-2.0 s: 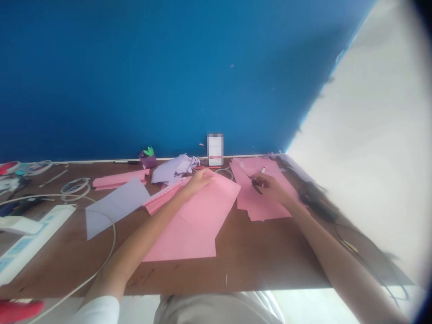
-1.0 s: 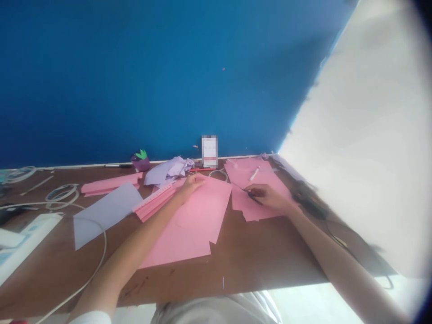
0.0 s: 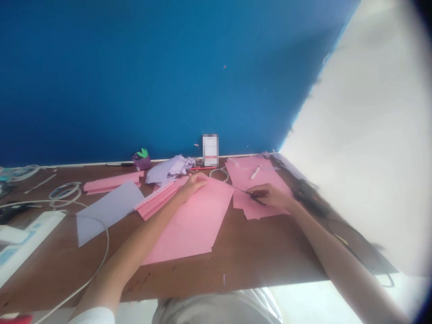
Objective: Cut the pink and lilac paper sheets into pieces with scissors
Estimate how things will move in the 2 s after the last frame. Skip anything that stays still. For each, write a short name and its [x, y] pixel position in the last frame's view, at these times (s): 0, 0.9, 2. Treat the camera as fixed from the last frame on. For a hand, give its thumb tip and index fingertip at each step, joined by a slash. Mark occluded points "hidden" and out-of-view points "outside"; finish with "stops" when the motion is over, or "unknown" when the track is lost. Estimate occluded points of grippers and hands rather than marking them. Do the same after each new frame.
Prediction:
right hand: [254, 199]/[246, 193] [255, 200]/[247, 195] [249, 192]/[245, 182]

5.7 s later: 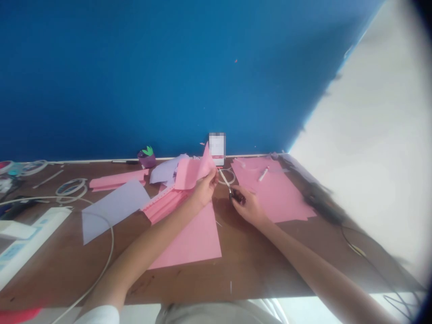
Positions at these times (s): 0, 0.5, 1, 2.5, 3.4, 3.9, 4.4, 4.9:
left hand: [215, 171]/[216, 170] [217, 171]/[217, 170] [217, 171]/[217, 171] [218, 172]/[219, 173] [220, 175]/[220, 176] stops

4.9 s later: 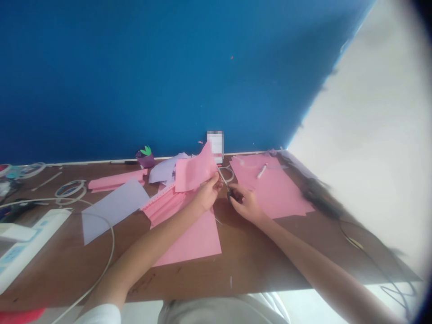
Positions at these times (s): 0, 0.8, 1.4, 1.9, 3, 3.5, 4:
pink paper sheet: [198, 171] [197, 172] [197, 172] [198, 172] [203, 173] [204, 181] [212, 167]
dark-handled scissors: [228, 188] [227, 187] [227, 187] [227, 187] [234, 176] stops
left hand: [218, 174]/[219, 175] [219, 175]/[221, 177] [218, 174]/[219, 177] [219, 176]/[222, 177] [226, 183]/[225, 184] [225, 186]/[227, 190] [196, 160]/[181, 146]
right hand: [232, 197]/[228, 187] [231, 198]/[227, 187] [232, 198]/[227, 188] [231, 198]/[227, 188] [232, 180]/[234, 169] [234, 182]/[235, 172] [233, 183]/[234, 174]

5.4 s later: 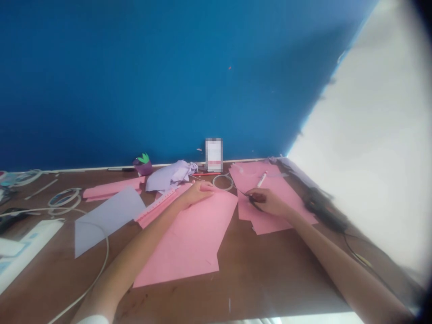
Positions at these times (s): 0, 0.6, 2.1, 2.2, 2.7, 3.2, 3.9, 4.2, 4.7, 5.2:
pink paper sheet: [209, 218] [219, 222] [211, 223] stops
left hand: [215, 193]/[217, 191] [223, 196]/[224, 193] [217, 190]/[218, 193] stops
right hand: [251, 202]/[246, 196] [257, 201]/[252, 194] [261, 206]/[249, 200] stops

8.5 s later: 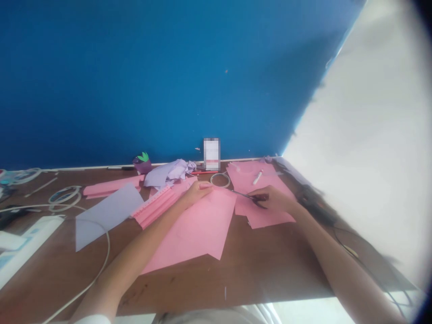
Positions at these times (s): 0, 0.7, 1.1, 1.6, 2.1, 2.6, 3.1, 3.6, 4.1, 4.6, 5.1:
dark-handled scissors: [250, 196] [251, 196] [250, 196] [248, 197] [247, 197] [244, 198] [243, 198] [241, 198] stops
right hand: [259, 202]/[248, 198] [260, 203]/[248, 198] [259, 202]/[248, 198] [256, 204]/[245, 198] [256, 203]/[244, 197] [254, 203]/[242, 199] [253, 203]/[241, 199] [252, 203]/[240, 199] [249, 203]/[237, 199] stops

